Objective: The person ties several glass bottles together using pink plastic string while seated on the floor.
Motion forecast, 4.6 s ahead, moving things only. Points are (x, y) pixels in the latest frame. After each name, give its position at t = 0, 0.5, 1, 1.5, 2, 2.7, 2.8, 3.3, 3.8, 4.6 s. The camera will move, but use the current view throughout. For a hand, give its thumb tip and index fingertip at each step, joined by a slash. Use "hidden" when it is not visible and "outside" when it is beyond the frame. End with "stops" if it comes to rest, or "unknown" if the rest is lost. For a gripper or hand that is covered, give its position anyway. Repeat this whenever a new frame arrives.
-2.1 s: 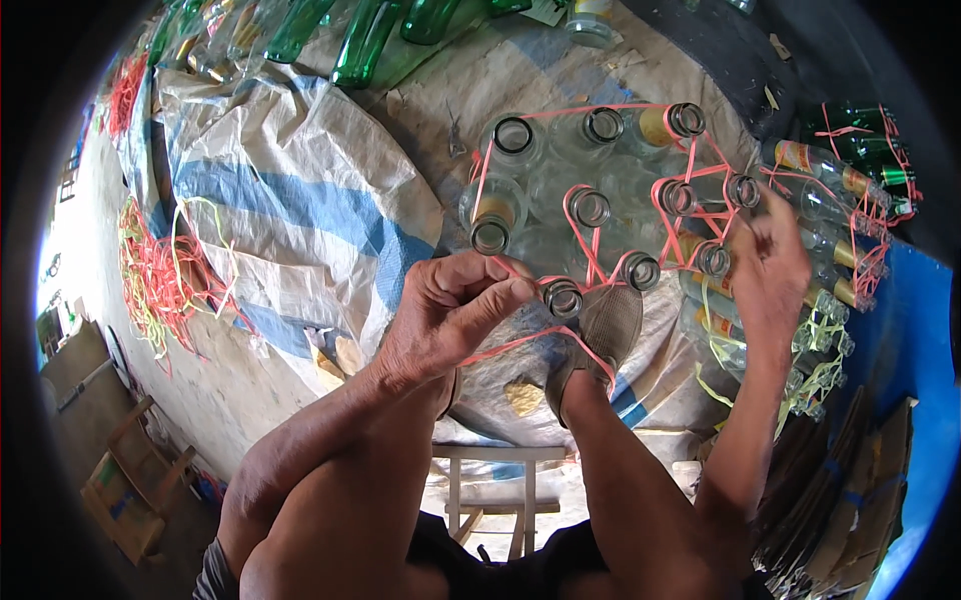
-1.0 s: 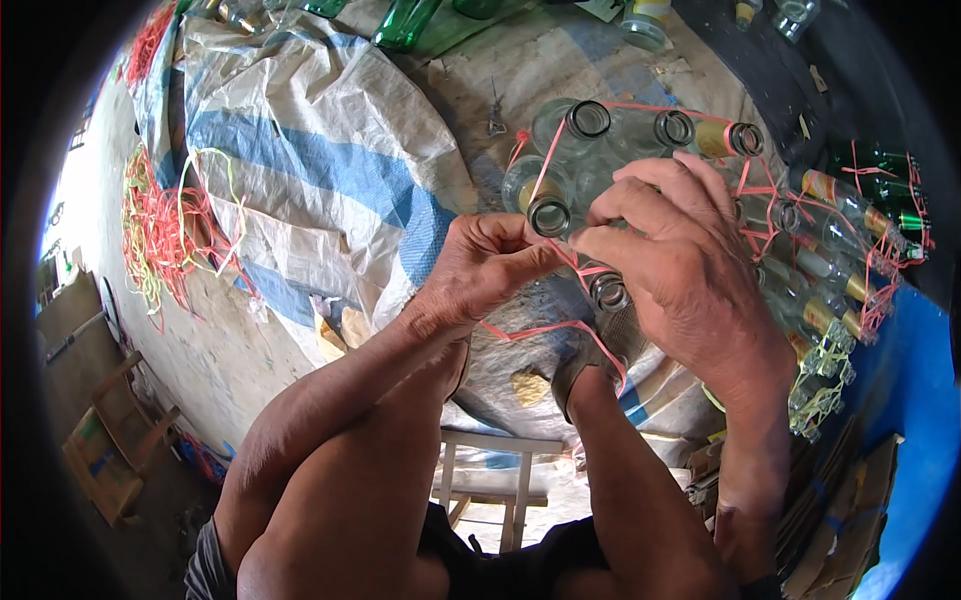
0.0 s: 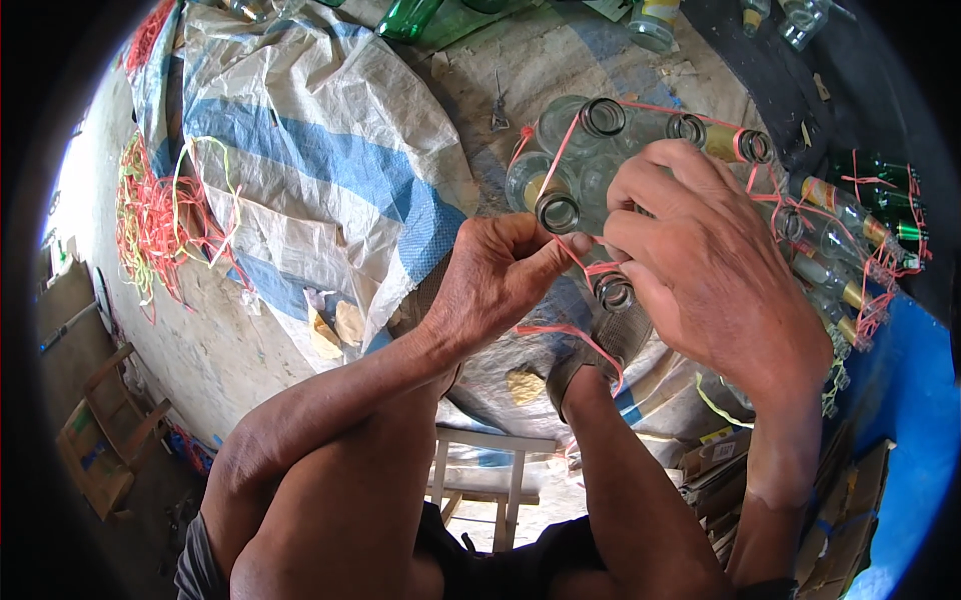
pink plastic string: (586, 247) (597, 263) (595, 260) (611, 266) (608, 252) (600, 245) (602, 243) (590, 245) (571, 240) (572, 230)
left hand: (583, 241)/(558, 272) (583, 255)/(558, 278) (585, 256)/(560, 275) (585, 266)/(572, 280) (582, 265)/(567, 277) (576, 257)/(564, 270) (579, 255)/(568, 269) (569, 253)/(565, 271) (542, 257)/(544, 251) (533, 213)/(541, 201)
right hand: (645, 255)/(643, 249) (664, 285)/(669, 278) (643, 264)/(637, 245) (682, 272)/(686, 261) (694, 226)/(695, 218) (695, 195)/(693, 180) (689, 181)/(685, 166) (676, 176)/(672, 158) (653, 287)/(666, 255) (593, 307)/(644, 272)

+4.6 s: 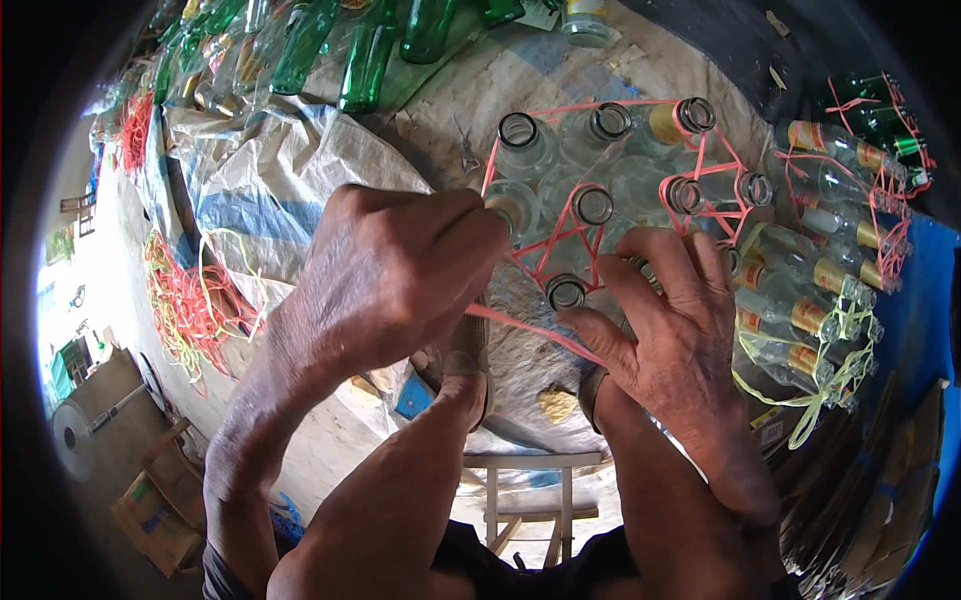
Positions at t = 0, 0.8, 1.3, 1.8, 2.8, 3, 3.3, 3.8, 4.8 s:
pink plastic string: (518, 258) (512, 237) (511, 234) (493, 211) (611, 318) (606, 318) (597, 316) (598, 305) (604, 282)
left hand: (481, 251)/(479, 241) (498, 186)/(487, 184) (476, 179)/(482, 171) (489, 194)/(493, 214) (596, 335)/(605, 335) (597, 331)/(606, 331) (588, 328)/(604, 322) (589, 302)/(593, 307) (598, 285)/(592, 301)
right hand: (566, 323)/(611, 276) (594, 310)/(599, 274) (632, 283)/(613, 250) (611, 297)/(640, 248) (720, 226)/(699, 178) (721, 223)/(693, 171) (754, 244)/(740, 185) (643, 314)/(618, 288) (648, 281)/(640, 281)

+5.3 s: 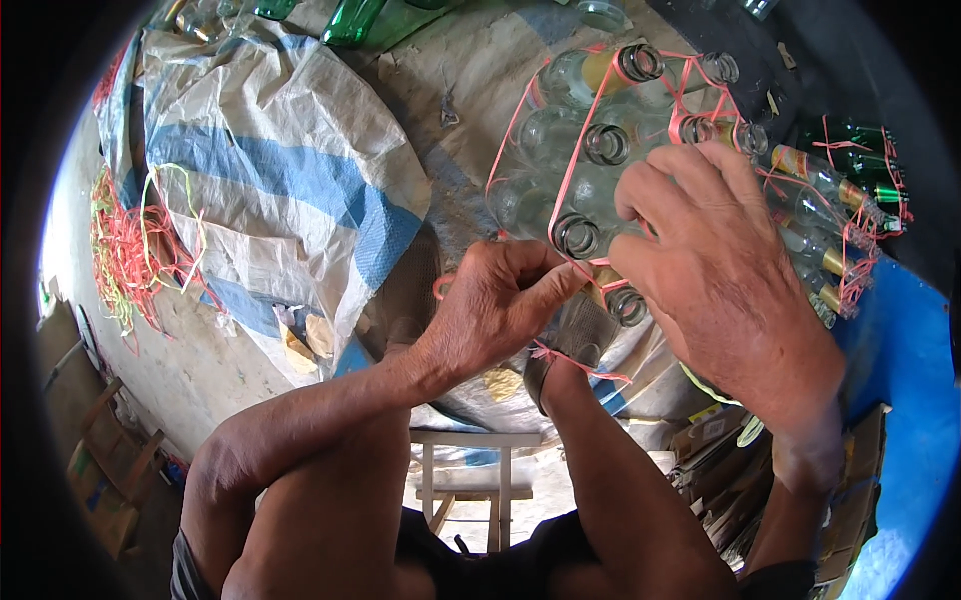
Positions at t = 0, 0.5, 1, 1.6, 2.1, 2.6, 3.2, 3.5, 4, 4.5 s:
pink plastic string: (593, 267) (608, 274) (610, 267) (612, 262) (590, 265) (566, 272) (549, 260) (539, 263) (596, 263) (547, 238)
left hand: (588, 275)/(566, 295) (590, 282)/(574, 291) (588, 287)/(575, 291) (584, 284)/(576, 300) (563, 278)/(556, 301) (547, 276)/(545, 292) (525, 273)/(521, 286) (505, 287)/(496, 294) (556, 251)/(543, 247) (524, 192)/(515, 184)
right hand: (651, 274)/(655, 268) (695, 276)/(710, 271) (710, 226)/(717, 219) (702, 204)/(699, 194) (684, 194)/(685, 193) (656, 240)/(662, 186) (583, 279)/(601, 207) (586, 276)/(604, 206) (592, 267)/(608, 221) (575, 281)/(612, 209)

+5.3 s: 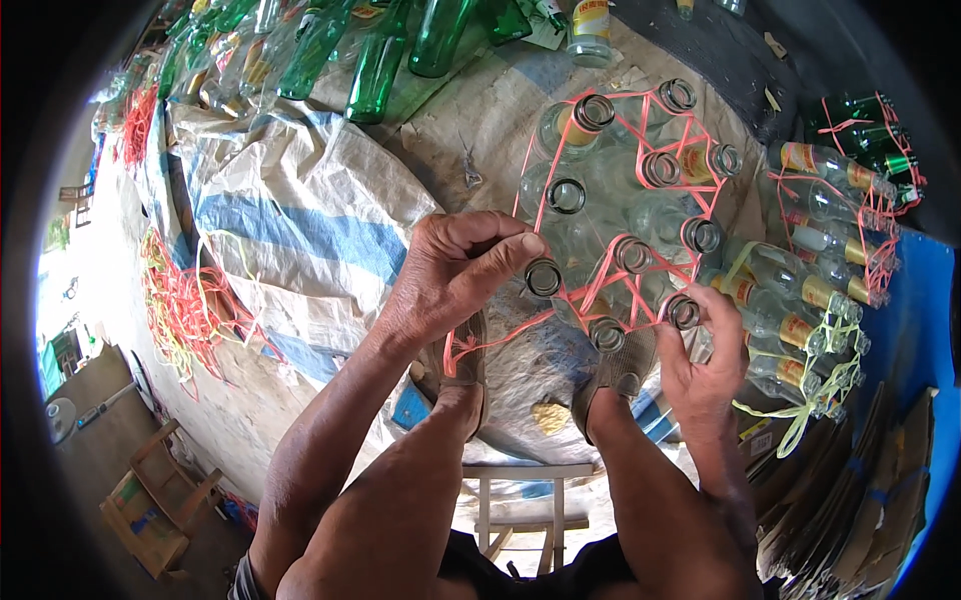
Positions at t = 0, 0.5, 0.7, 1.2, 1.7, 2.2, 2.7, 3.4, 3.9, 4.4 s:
bundle of clear glass bottles: (619, 213) (630, 205) (623, 199) (621, 190) stops
pink plastic string: (544, 252) (579, 284) (607, 301) (603, 291) (604, 286) (590, 265) (603, 258) (631, 281) (631, 264) (629, 263)
left hand: (537, 245)/(537, 251) (575, 294)/(578, 294) (602, 311)/(606, 304) (598, 303)/(609, 294) (590, 287)/(595, 286) (592, 264)/(591, 273) (595, 258)/(584, 274) (612, 279)/(606, 274) (610, 277)/(609, 281) (609, 279)/(608, 282)
right hand: (661, 324)/(691, 287) (715, 293)/(728, 255) (741, 251)/(737, 209) (758, 261)/(756, 208) (665, 309)/(632, 279) (660, 286)/(608, 262) (664, 281)/(642, 268) (701, 289)/(723, 287) (715, 234)/(720, 231) (709, 205)/(710, 198)

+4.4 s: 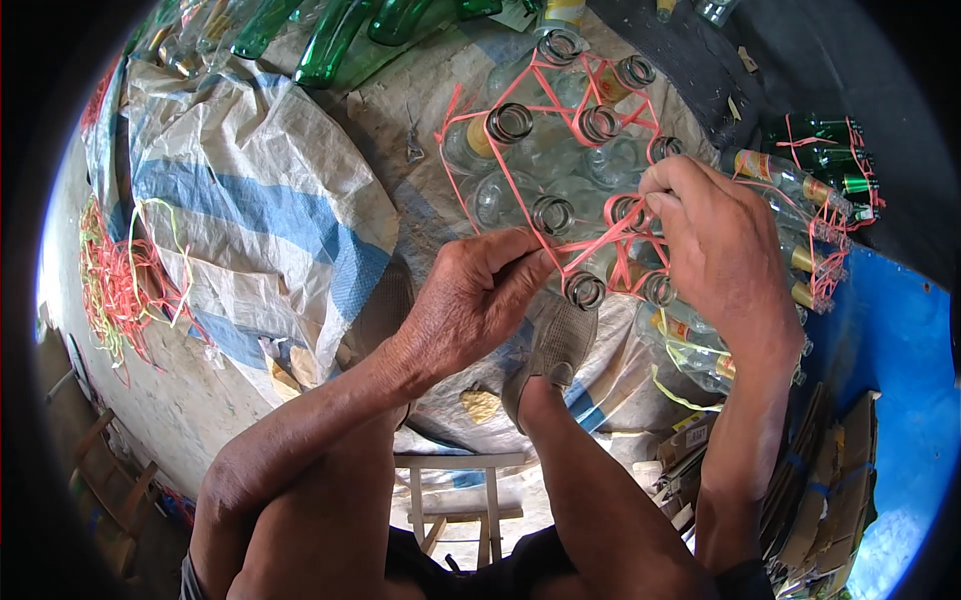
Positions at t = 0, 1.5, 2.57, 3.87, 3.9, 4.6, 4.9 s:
pink plastic string: (574, 249) (526, 248) (544, 240) (495, 202) (493, 203) (504, 191) (505, 180)
left hand: (550, 264)/(548, 268) (495, 258)/(495, 257) (546, 168)/(534, 164) (472, 196)/(476, 186) (473, 198)/(477, 189) (496, 193)/(492, 191) (507, 182)/(496, 189)
right hand: (663, 197)/(666, 191) (559, 288)/(610, 207) (551, 292)/(614, 221) (551, 302)/(569, 258) (555, 300)/(571, 257) (577, 220)/(550, 172) (565, 207)/(516, 171)

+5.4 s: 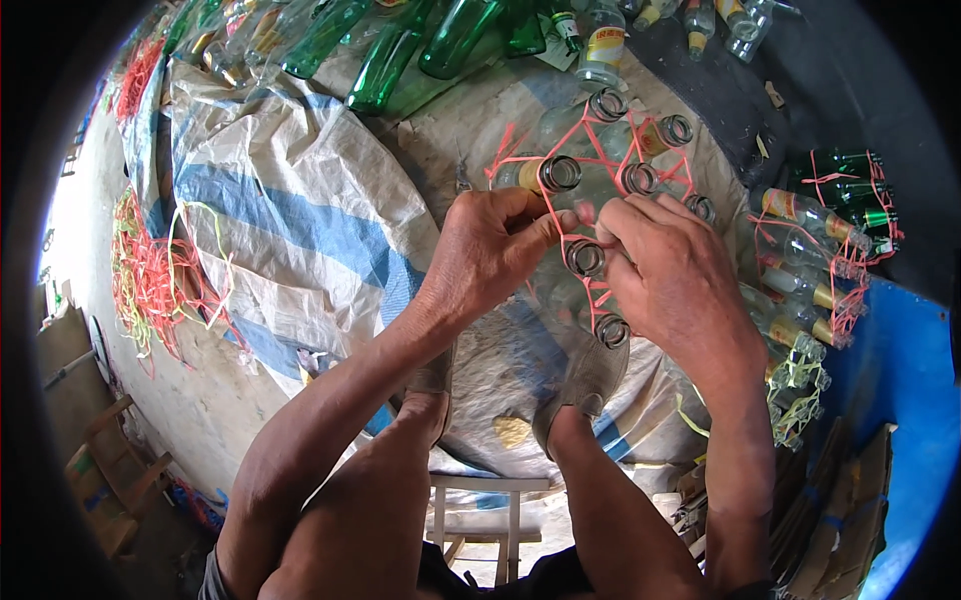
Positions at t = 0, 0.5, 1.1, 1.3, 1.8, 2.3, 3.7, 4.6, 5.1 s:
pink plastic string: (571, 222) (586, 230) (587, 225) (587, 225) (589, 222) (587, 219) (552, 222) (516, 164) (530, 174)
left hand: (572, 224)/(549, 233) (570, 231)/(565, 233) (573, 232)/(570, 231) (574, 229)/(571, 233) (574, 229)/(569, 238) (574, 232)/(572, 241) (522, 220)/(534, 223) (504, 175)/(490, 175) (503, 176)/(495, 175)
right hand: (623, 245)/(621, 237) (651, 229)/(657, 229) (665, 202)/(667, 189) (667, 198)/(670, 188) (671, 190)/(669, 177) (674, 164)/(669, 154) (600, 325)/(643, 265) (589, 507)/(593, 497) (651, 498)/(652, 490)

